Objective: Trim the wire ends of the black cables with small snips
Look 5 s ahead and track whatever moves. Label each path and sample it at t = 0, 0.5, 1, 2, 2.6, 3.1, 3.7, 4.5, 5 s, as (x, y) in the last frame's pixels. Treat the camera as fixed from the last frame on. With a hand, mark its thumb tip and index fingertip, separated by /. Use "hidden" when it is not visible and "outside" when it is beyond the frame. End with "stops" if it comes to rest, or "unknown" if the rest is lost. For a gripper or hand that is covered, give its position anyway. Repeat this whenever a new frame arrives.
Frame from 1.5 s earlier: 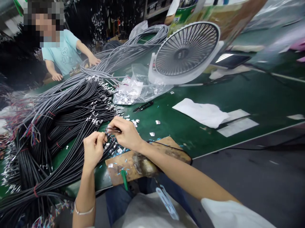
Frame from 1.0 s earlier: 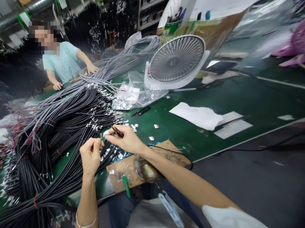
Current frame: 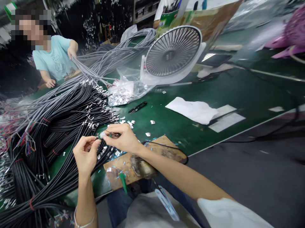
small dark snips: (115, 134) (115, 131) (113, 126) (116, 139) (117, 134) (116, 133) (115, 134) (113, 136) (115, 138)
left hand: (99, 139)/(98, 140) (100, 139)/(100, 141) (101, 140)/(102, 142) (98, 138)/(100, 142) (99, 140)/(102, 142) (98, 141)/(103, 147) (98, 139)/(98, 132) (94, 142)/(94, 140) (96, 142)/(96, 139)
right hand: (104, 135)/(106, 141) (105, 135)/(104, 138) (105, 135)/(106, 139) (108, 136)/(102, 136) (106, 136)/(108, 141) (105, 137)/(107, 140) (104, 136)/(105, 138) (101, 136)/(97, 136) (101, 138)/(97, 140)

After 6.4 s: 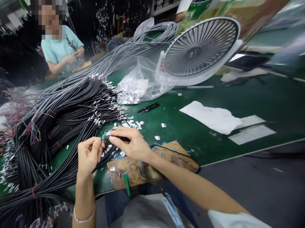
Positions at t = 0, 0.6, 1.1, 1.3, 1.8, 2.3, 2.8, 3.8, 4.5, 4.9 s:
small dark snips: (122, 139) (124, 133) (120, 127) (119, 136) (122, 134) (121, 125) (127, 125) (121, 135) (126, 131) (123, 137)
left hand: (101, 137)/(103, 148) (108, 140)/(108, 148) (108, 138)/(108, 143) (111, 137)/(107, 149) (106, 135)/(102, 150) (112, 137)/(107, 143) (108, 134)/(101, 148) (107, 138)/(103, 148) (106, 139)/(106, 144) (107, 139)/(105, 144)
right hand: (110, 137)/(105, 137) (108, 136)/(113, 138) (108, 137)/(113, 137) (112, 137)/(115, 140) (107, 135)/(113, 138) (108, 133)/(113, 134) (116, 119)/(120, 126) (115, 124)/(123, 135) (113, 131)/(116, 139) (113, 137)/(114, 143)

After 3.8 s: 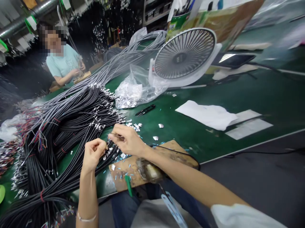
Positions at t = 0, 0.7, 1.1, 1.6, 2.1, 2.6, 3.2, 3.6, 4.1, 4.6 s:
small dark snips: (118, 137) (123, 132) (121, 138) (120, 135) (126, 125) (118, 132) (121, 134) (120, 137) (121, 137) (121, 132)
black cable: (105, 146) (106, 142) (106, 142) (106, 140) hidden hidden hidden hidden hidden hidden
left hand: (106, 140)/(104, 150) (106, 141)/(106, 146) (106, 141)/(106, 146) (106, 137)/(106, 143) (98, 140)/(98, 138) (98, 136)/(99, 135) (105, 138)/(103, 129) (103, 138)/(103, 137) (105, 138)/(105, 138) (106, 138)/(106, 140)
right hand: (113, 127)/(121, 136) (111, 133)/(115, 140) (112, 139)/(113, 144) (110, 136)/(115, 143) (116, 122)/(114, 127) (111, 133)/(109, 136) (109, 133)/(111, 138) (109, 135)/(105, 133) (109, 134)/(105, 134) (109, 134)/(112, 139)

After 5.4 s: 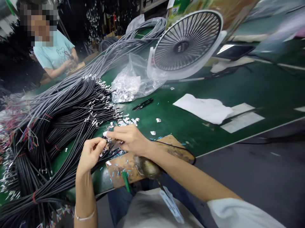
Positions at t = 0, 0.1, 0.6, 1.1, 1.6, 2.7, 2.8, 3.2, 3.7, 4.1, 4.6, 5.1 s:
small dark snips: (116, 142) (114, 144) (120, 131) (119, 135) (119, 136) (118, 136) (118, 136) (120, 135) (120, 135) (118, 132) (116, 127) (114, 130)
black cable: (102, 142) (104, 142) (101, 138) (103, 140) (101, 138) (96, 137) (97, 137) (98, 137) (99, 140) (100, 140) stops
left hand: (107, 139)/(108, 150) (107, 137)/(106, 149) (104, 138)/(103, 138) (104, 139)/(107, 144) (104, 138)/(104, 140) (98, 137)/(99, 134) (99, 137)/(99, 133) (99, 138)/(99, 132) (94, 137)/(99, 145) (100, 137)/(103, 149) (104, 138)/(107, 139) (103, 136)/(106, 147)
right hand: (112, 135)/(107, 139) (111, 137)/(108, 139) (111, 130)/(106, 132) (108, 133)/(107, 137) (109, 134)/(107, 137) (106, 133)/(102, 136) (106, 133)/(102, 137) (106, 132)/(103, 136) (107, 133)/(104, 135) (104, 134)/(108, 136) (106, 132)/(111, 135) (105, 131)/(112, 135)

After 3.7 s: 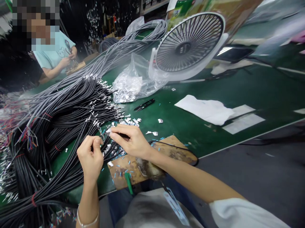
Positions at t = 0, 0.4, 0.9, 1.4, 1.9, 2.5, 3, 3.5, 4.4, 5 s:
small dark snips: (123, 136) (121, 133) (118, 127) (117, 130) (121, 129) (116, 134) (122, 127) (125, 128) (126, 123) (122, 131)
left hand: (96, 137)/(101, 146) (102, 138)/(105, 150) (106, 139)/(109, 140) (105, 136)/(108, 147) (104, 136)/(106, 149) (103, 137)/(105, 149) (101, 136)/(103, 140) (105, 138)/(105, 139) (103, 140)/(107, 144) (104, 138)/(107, 135)
right hand: (110, 133)/(106, 135) (107, 134)/(110, 136) (109, 132)/(114, 135) (108, 131)/(115, 135) (106, 135)/(115, 138) (116, 129)/(117, 135) (109, 129)/(110, 133) (110, 130)/(110, 133) (112, 129)/(119, 133) (109, 131)/(111, 136)

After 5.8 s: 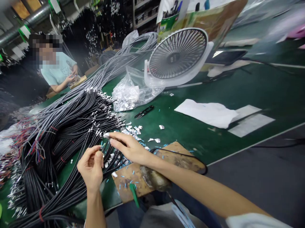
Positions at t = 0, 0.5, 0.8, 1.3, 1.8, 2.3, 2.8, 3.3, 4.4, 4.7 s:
small dark snips: (121, 142) (121, 148) (122, 148) (123, 148) (123, 147) (124, 147) (122, 149) (123, 142) (133, 126) (121, 140)
left hand: (100, 149)/(100, 147) (99, 151)/(101, 148) (100, 150)/(101, 149) (101, 150)/(103, 148) (102, 150)/(104, 147) (100, 149)/(103, 149) (103, 146)/(99, 163) (105, 148)/(109, 153) (104, 146)/(102, 162) (105, 145)/(106, 158)
right hand: (109, 140)/(102, 138) (109, 148)/(101, 149) (109, 148)/(101, 148) (109, 147)/(102, 149) (109, 147)/(103, 148) (110, 145)/(105, 144) (110, 149)/(104, 149) (108, 146)/(111, 148) (121, 128)/(122, 133) (108, 142)/(113, 144)

